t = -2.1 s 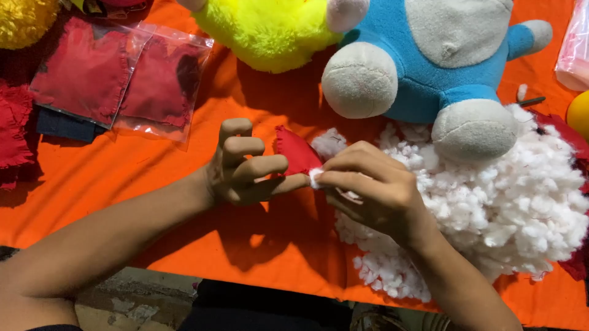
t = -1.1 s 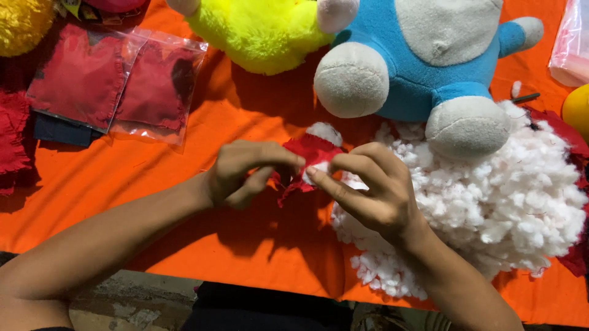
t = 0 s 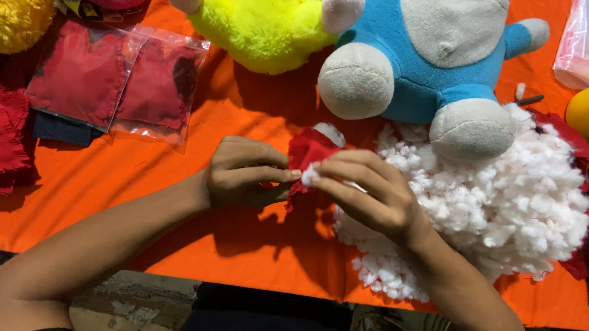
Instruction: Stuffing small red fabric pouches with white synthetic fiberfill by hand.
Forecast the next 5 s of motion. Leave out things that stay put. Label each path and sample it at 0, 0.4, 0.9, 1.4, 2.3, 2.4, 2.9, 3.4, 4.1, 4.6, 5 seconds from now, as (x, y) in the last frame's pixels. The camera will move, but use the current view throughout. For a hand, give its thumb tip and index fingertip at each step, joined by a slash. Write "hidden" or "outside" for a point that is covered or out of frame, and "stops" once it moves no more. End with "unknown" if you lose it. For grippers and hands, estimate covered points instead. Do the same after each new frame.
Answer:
small red fabric pouch: (307, 160) (310, 161) (304, 158) (316, 168) (304, 177) (303, 175) (305, 177) (303, 181) (310, 165) (305, 185) (307, 185)
small white fiberfill tuft: (311, 175) (305, 192) (309, 185) (306, 175) (313, 178) (311, 173) (313, 176) hidden hidden hidden hidden
left hand: (296, 172)/(297, 179) (297, 179)/(295, 187) (292, 190)/(303, 180) (298, 176)/(309, 163) (302, 174)/(306, 174) (305, 177)/(306, 174) (306, 180)/(304, 175) (314, 198)/(313, 193) (289, 179)/(314, 152) (304, 188)/(299, 186) (306, 179)/(309, 176)
right hand: (318, 179)/(312, 181) (312, 187)/(312, 193) (310, 182)/(315, 170) (310, 178)/(313, 168) (316, 185)/(311, 188) (314, 177)/(309, 182) (321, 175)/(316, 181) (304, 194)/(320, 195) (314, 203)/(329, 169) (315, 188)/(326, 194) (307, 193)/(322, 193)

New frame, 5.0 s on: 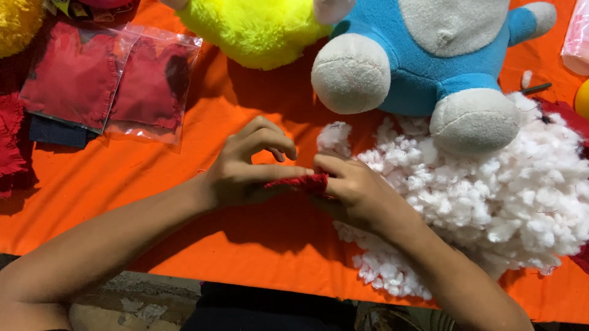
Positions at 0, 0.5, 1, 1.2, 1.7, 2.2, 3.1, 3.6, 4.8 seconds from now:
small red fabric pouch: (303, 182) (300, 179) (295, 184) (298, 183) (276, 114) (292, 167) (292, 149) (278, 151) (295, 142)
loose white fiberfill clump: (334, 138) (334, 138) (334, 138) (334, 138) (334, 138) (316, 148) (303, 100) stops
small white fiberfill tuft: hidden hidden hidden hidden hidden hidden (348, 162) (309, 177) hidden
left hand: (301, 176)/(304, 173) (299, 178)/(311, 165) (288, 174)/(303, 168) (294, 183)/(304, 172) (260, 117)/(257, 98) (284, 176)/(297, 164) (279, 141)/(294, 136) (283, 170)/(298, 150) (296, 179)/(283, 170)
right hand: (304, 190)/(320, 189) (314, 178)/(329, 187) (307, 191)/(318, 198) (305, 191)/(316, 194) (370, 155)/(357, 148) (327, 156)/(335, 139) (343, 165)/(358, 156) (319, 168)/(311, 158) (312, 171)/(306, 154)

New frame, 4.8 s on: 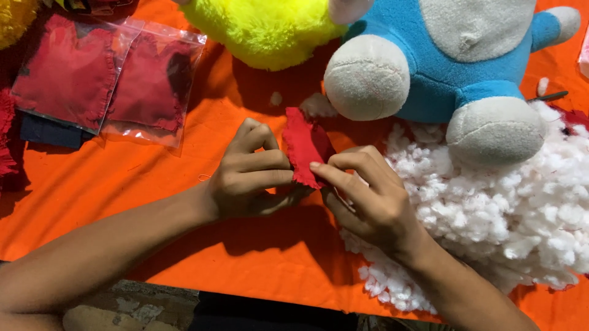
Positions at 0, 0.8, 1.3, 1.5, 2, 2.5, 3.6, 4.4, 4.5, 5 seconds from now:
small red fabric pouch: (306, 149) (300, 169) (292, 167) (293, 171) (310, 176) (302, 166) (303, 164) (309, 173) stops
left hand: (306, 189)/(292, 178) (304, 176)/(311, 155) (304, 166)/(311, 164) (309, 170)/(312, 169) (313, 181)/(317, 159) (308, 174)/(306, 145) (312, 173)/(310, 142) (314, 170)/(320, 163) (310, 171)/(313, 168) (304, 166)/(311, 164)
right hand: (323, 180)/(317, 162) (321, 183)/(324, 176) (321, 181)/(315, 172) (325, 181)/(316, 173) (333, 170)/(330, 164) (332, 165)/(344, 159) (314, 182)/(321, 175) (311, 193)/(313, 187) (311, 191)/(315, 192) (309, 193)/(319, 191)

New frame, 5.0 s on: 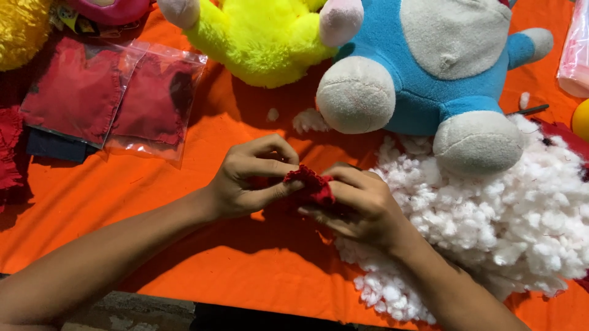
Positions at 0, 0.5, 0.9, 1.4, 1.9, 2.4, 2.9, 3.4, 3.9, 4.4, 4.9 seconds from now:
small red fabric pouch: (308, 187) (307, 191) (306, 193) (308, 195) (311, 204) (305, 185) (266, 120) (281, 174) (291, 172) (296, 161) (298, 162)
loose white fiberfill clump: (310, 121) (310, 121) (310, 121) (310, 121) (310, 121) (310, 121) (310, 121) (319, 153) (306, 128) (292, 102) (292, 102)
small white fiberfill tuft: hidden hidden hidden hidden hidden hidden hidden hidden (341, 165) (352, 160) (343, 171)
left hand: (301, 178)/(307, 177) (305, 185)/(308, 182) (303, 185)/(307, 185) (304, 190)/(309, 189) (303, 196)/(307, 201) (308, 199)/(310, 185) (255, 124)/(250, 113) (292, 183)/(298, 174) (294, 182)/(292, 179) (287, 174)/(297, 163) (291, 165)/(292, 162)
right hand: (305, 204)/(315, 202) (306, 213)/(319, 216) (307, 213)/(318, 217) (298, 209)/(311, 214) (291, 231)/(314, 232) (311, 208)/(311, 210) (319, 178)/(314, 153) (330, 173)/(334, 162) (338, 168)/(346, 163) (358, 165)/(355, 167) (346, 176)/(356, 164)

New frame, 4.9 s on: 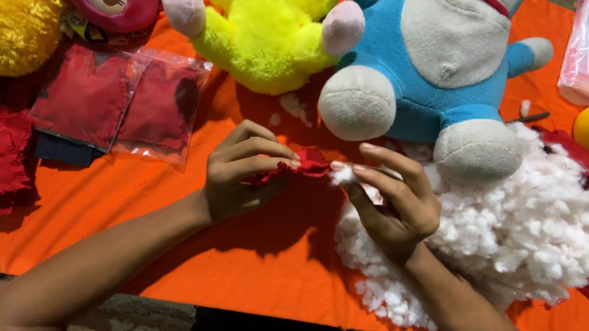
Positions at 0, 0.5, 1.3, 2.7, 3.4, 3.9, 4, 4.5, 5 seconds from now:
small red fabric pouch: (299, 167) (299, 172) (291, 166) (298, 176) (292, 173) (292, 172) (290, 174) (294, 179) (295, 174)
small white fiberfill tuft: (343, 176) (315, 194) (317, 199) hidden hidden (310, 213) (314, 208) (311, 200) hidden
left hand: (292, 170)/(293, 167) (291, 178)/(293, 171) (302, 193)/(291, 187) (298, 200)/(287, 201) (293, 189)/(287, 194) (295, 200)/(284, 193) (297, 205)/(285, 196) (298, 207)/(290, 202) (301, 202)/(290, 194)
right hand: (346, 181)/(356, 169) (326, 200)/(318, 190) (322, 209)/(338, 178) (320, 213)/(324, 187) (326, 202)/(309, 204) (320, 226)/(318, 207) (320, 217)/(319, 205) (312, 214)/(312, 202) (316, 215)/(315, 195)

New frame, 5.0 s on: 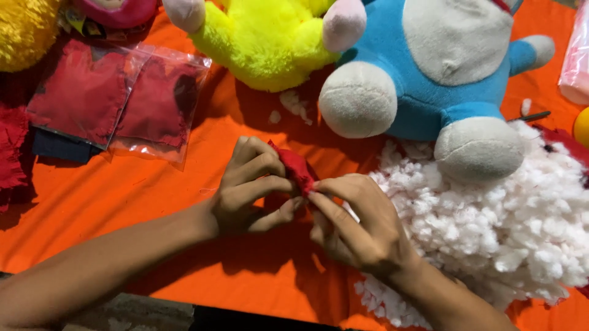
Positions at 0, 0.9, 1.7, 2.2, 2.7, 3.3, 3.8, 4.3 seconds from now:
small red fabric pouch: (294, 170) (298, 199) (310, 214) (316, 193) (315, 187) (302, 195) (295, 191) (295, 150)
loose white fiberfill clump: (294, 104) (294, 104) (294, 104) (294, 104) (294, 104) (294, 104) (294, 104) (304, 118)
left hand: (301, 198)/(289, 191) (295, 214)/(295, 165) (297, 208)/(310, 204) (306, 204)/(308, 175) (302, 182)/(305, 173) (294, 193)/(290, 183) (265, 169)/(282, 171) (281, 162)/(297, 138)
right hand: (316, 212)/(315, 191) (310, 204)/(324, 206) (302, 210)/(320, 215) (312, 200)/(329, 207) (310, 196)/(317, 195) (304, 210)/(321, 212) (323, 211)/(328, 197) (340, 181)/(342, 193)

